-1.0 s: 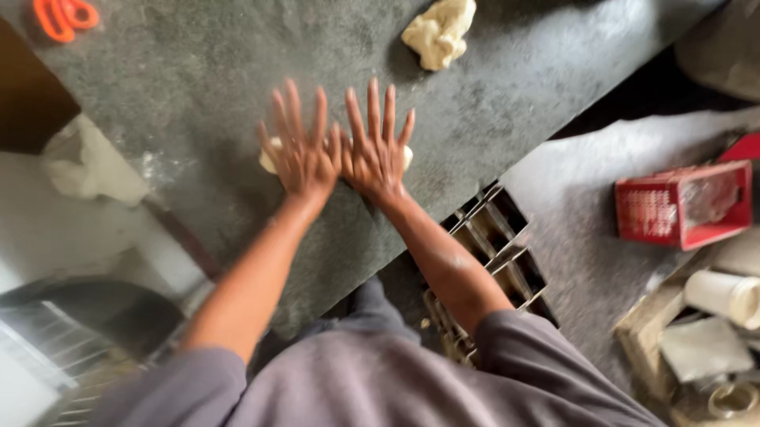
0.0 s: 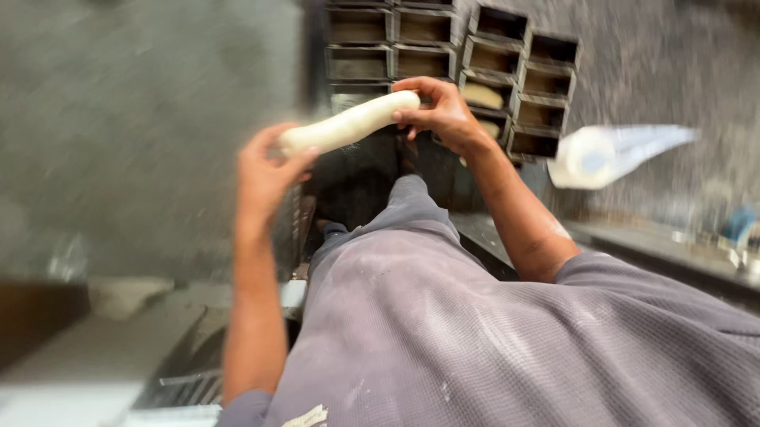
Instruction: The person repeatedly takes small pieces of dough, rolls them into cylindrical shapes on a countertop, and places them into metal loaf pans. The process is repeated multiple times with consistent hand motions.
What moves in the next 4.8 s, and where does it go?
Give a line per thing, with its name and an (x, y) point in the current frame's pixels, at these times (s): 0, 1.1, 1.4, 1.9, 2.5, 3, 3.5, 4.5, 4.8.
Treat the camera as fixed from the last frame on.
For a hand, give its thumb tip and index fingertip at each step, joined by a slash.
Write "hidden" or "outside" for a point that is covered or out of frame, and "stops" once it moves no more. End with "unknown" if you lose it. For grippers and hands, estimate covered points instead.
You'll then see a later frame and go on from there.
smooth pale dough log: (350, 125) (487, 86) (487, 86) (487, 86) (487, 86) (487, 86) (487, 86) (487, 86) hidden
lumpy pale dough piece: outside outside outside outside (171, 119) (243, 139) (192, 109) (219, 129) (217, 133)
left hand: (312, 153)/(300, 130) (414, 85)/(391, 53) (332, 112)/(298, 81) (179, 120)/(166, 113) (116, 96)/(92, 95) (157, 133)/(168, 130) (153, 189)/(119, 206) (227, 94)/(182, 71) (155, 82)/(137, 60)
right hand: (399, 117)/(395, 90) (428, 183)/(445, 172) (411, 144)/(427, 130) outside (147, 53)/(127, 66) (205, 68)/(189, 96) (237, 150)/(217, 107) (225, 125)/(196, 60) (190, 92)/(158, 38)

